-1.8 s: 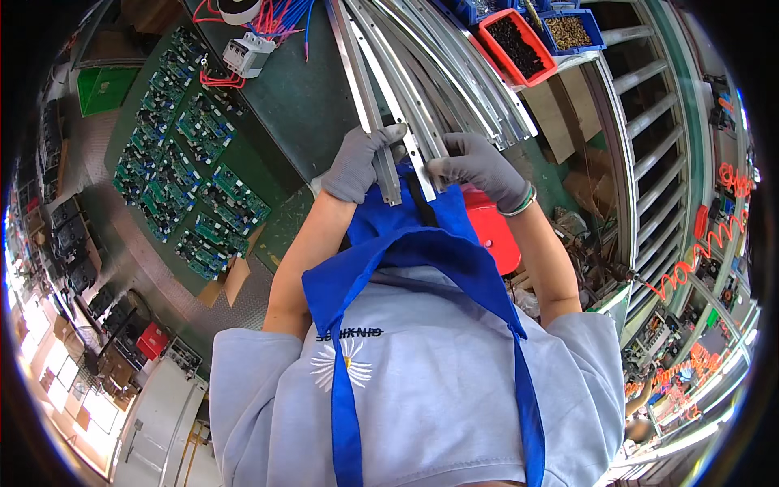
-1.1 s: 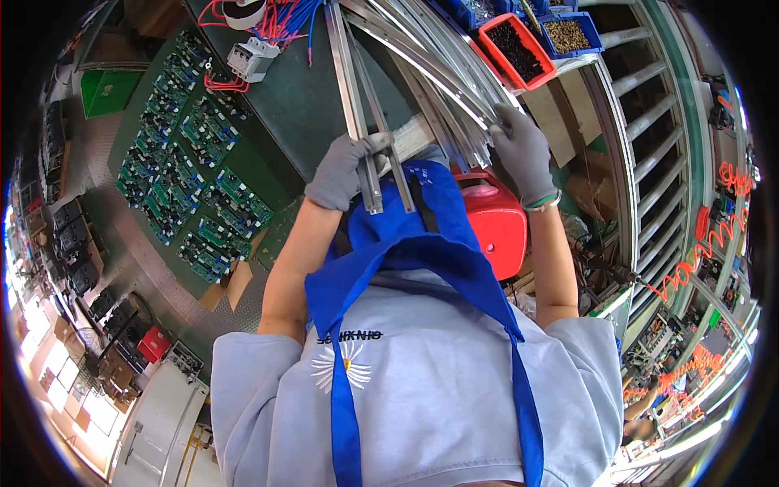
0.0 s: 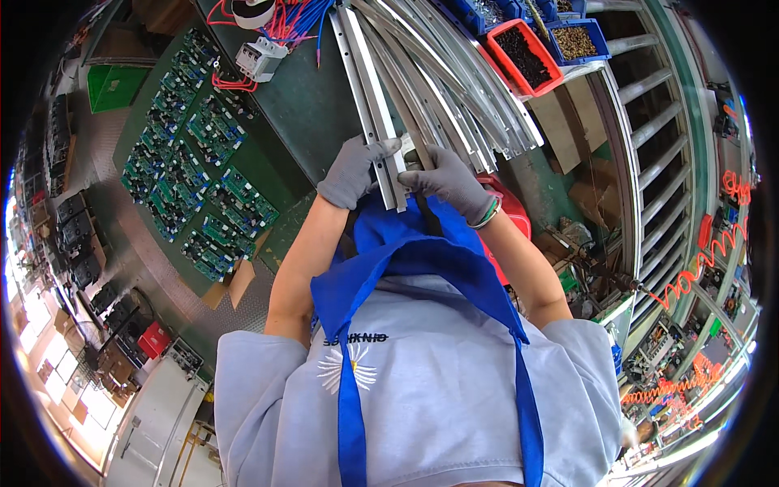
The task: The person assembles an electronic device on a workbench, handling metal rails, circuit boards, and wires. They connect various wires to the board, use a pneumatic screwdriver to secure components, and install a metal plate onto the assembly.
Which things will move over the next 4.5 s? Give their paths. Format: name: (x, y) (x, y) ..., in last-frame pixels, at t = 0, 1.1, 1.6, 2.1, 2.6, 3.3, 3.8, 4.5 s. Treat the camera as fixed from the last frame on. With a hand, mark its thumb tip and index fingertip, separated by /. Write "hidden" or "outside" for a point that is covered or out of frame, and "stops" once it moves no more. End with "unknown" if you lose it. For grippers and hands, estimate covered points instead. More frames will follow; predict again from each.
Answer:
bunch of long metal rails: (369, 97) (380, 101) (386, 100) (379, 106) (389, 101) (384, 99) (361, 86) (399, 52)
left hand: (393, 141)/(397, 141) (391, 139)/(408, 129) (400, 137)/(404, 133) (394, 135)/(402, 127) (400, 124)/(407, 114) (408, 138)/(405, 136) (403, 175)/(389, 192) (431, 186)/(442, 180)
right hand: (403, 177)/(408, 165) (451, 138)/(462, 121) (428, 165)/(425, 164) (438, 146)/(426, 149) (467, 129)/(457, 135) (472, 121)/(488, 110) (539, 119)/(553, 118) (472, 143)/(485, 141)

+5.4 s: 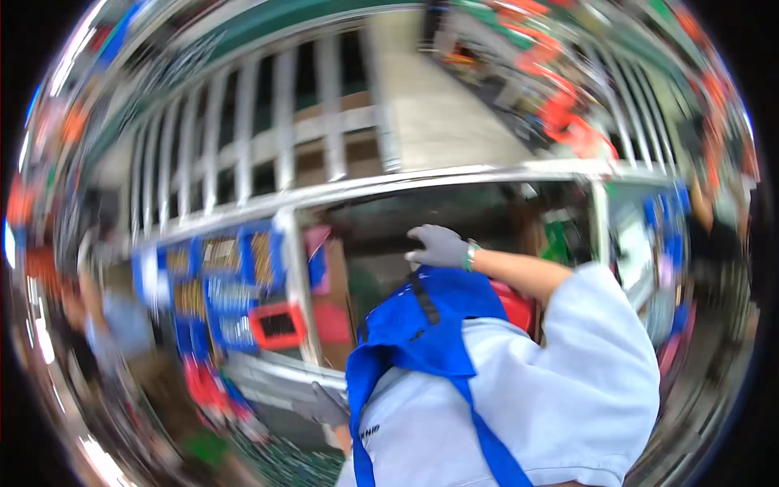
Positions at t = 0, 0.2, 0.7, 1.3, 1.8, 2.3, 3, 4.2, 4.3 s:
open electronic device with green circuit board: (511, 73) (511, 73) (511, 73) (511, 73) (510, 50) (503, 50) (490, 52) (391, 64) (388, 64)
orange coiled air hose: (548, 79) (548, 79) (548, 79) (588, 35) outside (537, 14) (595, 104) stops
left hand: (313, 375)/(289, 391) (307, 289)/(270, 283) (496, 133)/(493, 108) (607, 120)/(613, 106) (585, 127)/(574, 98) (568, 125)/(555, 101) (421, 23)/(406, 6) (317, 40)/(315, 27) (312, 42)/(308, 28)
right hand: (409, 257)/(412, 235) (430, 236)/(437, 223) (474, 195)/(481, 193) (555, 99)/(562, 100) (594, 72)/(601, 72) (588, 93)/(601, 101) (569, 88)/(582, 76) (446, 89)/(449, 71) (441, 88)/(443, 70)

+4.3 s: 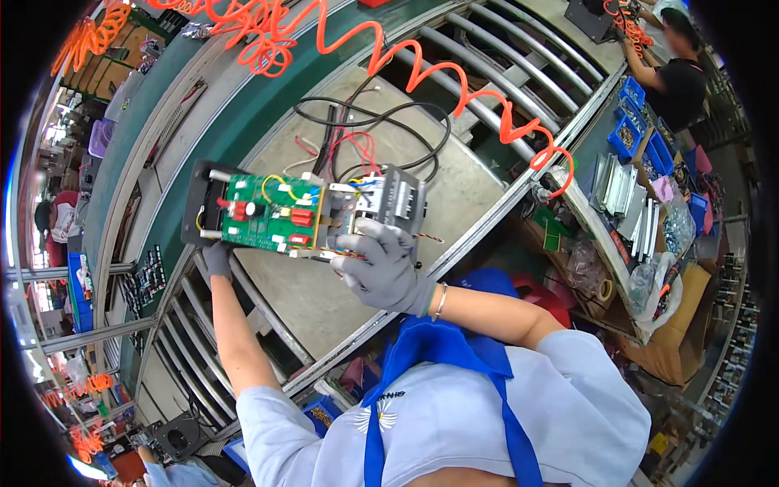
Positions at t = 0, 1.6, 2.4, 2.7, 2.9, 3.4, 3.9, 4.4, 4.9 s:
open electronic device with green circuit board: (302, 212) (278, 247) (308, 240) (314, 238) (320, 245) (326, 253) stops
red plastic stool: (544, 302) (510, 326) hidden hidden hidden hidden hidden hidden hidden
thin grey wire with white connector: hidden hidden hidden hidden (387, 218) (387, 218) (387, 218) (381, 203) (376, 189)
left hand: (229, 233)/(216, 220) (257, 343)/(259, 341) (271, 348)/(265, 347) (268, 335)/(264, 335) (285, 329)/(275, 328) (380, 291)/(361, 288) (380, 297)/(367, 289) (401, 278)/(381, 271) (414, 205)/(405, 199)
right hand: (356, 270)/(345, 259) (534, 312)/(547, 312) (527, 252)/(526, 262) (466, 209)/(463, 206) (447, 204)/(445, 199) (445, 195)/(444, 190) (442, 198)/(444, 193) (450, 193)/(449, 191) (451, 193)/(449, 190)

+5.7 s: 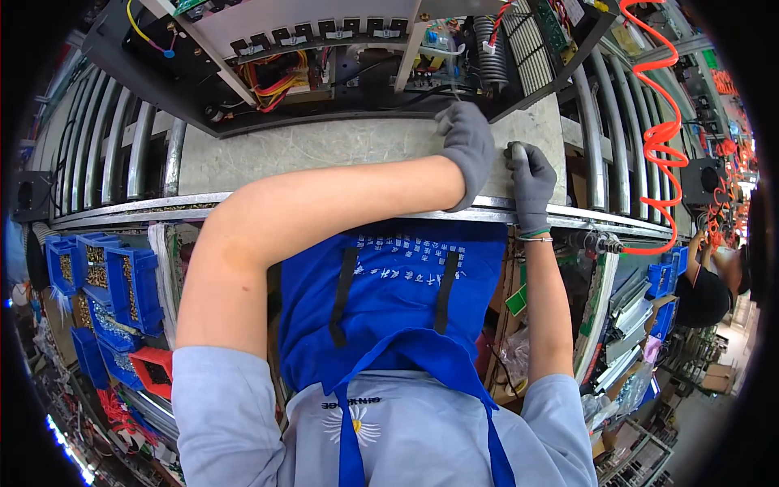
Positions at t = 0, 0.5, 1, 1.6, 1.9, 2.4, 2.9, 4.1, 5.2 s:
thin grey wire with white connector: (453, 80) (454, 76) (403, 60) (402, 61) (401, 62) (400, 62) (421, 72) (395, 64) (385, 57)
left hand: (458, 152)/(457, 140) (472, 122)/(473, 100) (446, 96)/(451, 71) (445, 87)/(438, 72) (450, 91)/(442, 75) (450, 81)/(448, 74) (473, 70)/(471, 69) (462, 67)/(463, 52) (467, 77)/(453, 65)

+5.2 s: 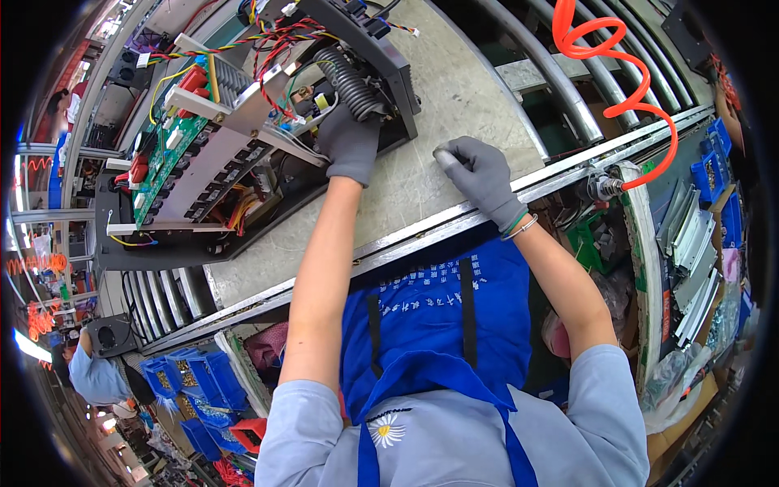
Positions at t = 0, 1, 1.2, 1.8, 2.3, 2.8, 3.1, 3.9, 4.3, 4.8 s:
thin grey wire with white connector: (298, 142) (301, 143) (300, 143) (305, 134) (349, 127) (356, 101) (335, 125) (290, 137) (306, 134) (303, 134)
left hand: (377, 106)/(362, 102) (380, 107)/(368, 100) (382, 114)/(368, 104) (363, 114)/(360, 112) (372, 106)/(371, 90) (384, 100)/(383, 99) (379, 99)/(374, 92) (373, 111)/(365, 99) (382, 96)/(370, 91) (375, 105)/(370, 90)
right hand: (440, 157)/(446, 156) (437, 156)/(443, 155) (438, 156)/(445, 155) (447, 151)/(446, 149) (459, 146)/(455, 146) (457, 148)/(455, 146) (449, 153)/(448, 150) (433, 166)/(436, 163) stops

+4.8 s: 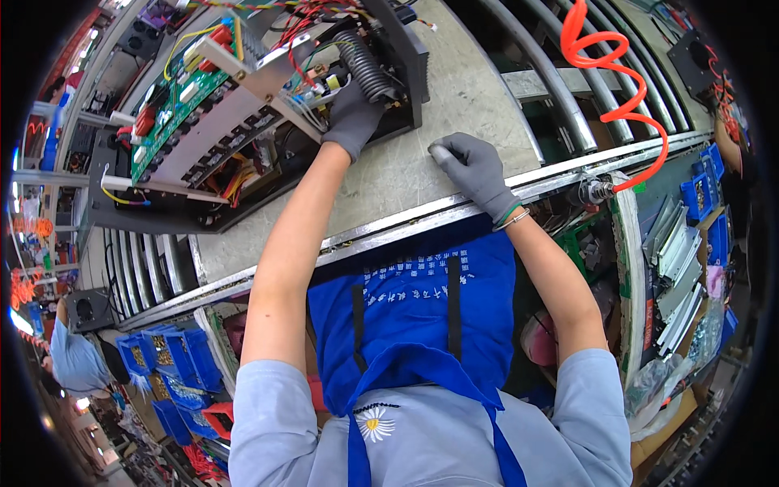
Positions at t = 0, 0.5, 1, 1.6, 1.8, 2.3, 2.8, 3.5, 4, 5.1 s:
orange and black electric screwdriver: hidden hidden hidden hidden hidden (676, 400) (676, 400) (676, 383) (692, 333) (670, 260)
thin grey wire with white connector: (308, 114) (320, 105) (335, 99) (316, 108) (314, 108) hidden hidden hidden hidden hidden
left hand: (382, 95)/(379, 80) (388, 93)/(390, 86) (399, 92)/(400, 86) (379, 108)/(372, 91) (380, 127)/(374, 124) (371, 103)/(370, 110) (376, 108)/(373, 111) (377, 117)/(365, 112) (379, 112)/(374, 118) (378, 120)/(373, 127)
right hand: (436, 152)/(438, 151) (415, 141)/(421, 138) (391, 119)/(402, 128) (389, 125)/(404, 124) (401, 136)/(415, 139) (375, 143)/(385, 143) (384, 156)/(391, 156) (666, 383)/(665, 390) (700, 323)/(696, 327) (668, 399)/(664, 404)

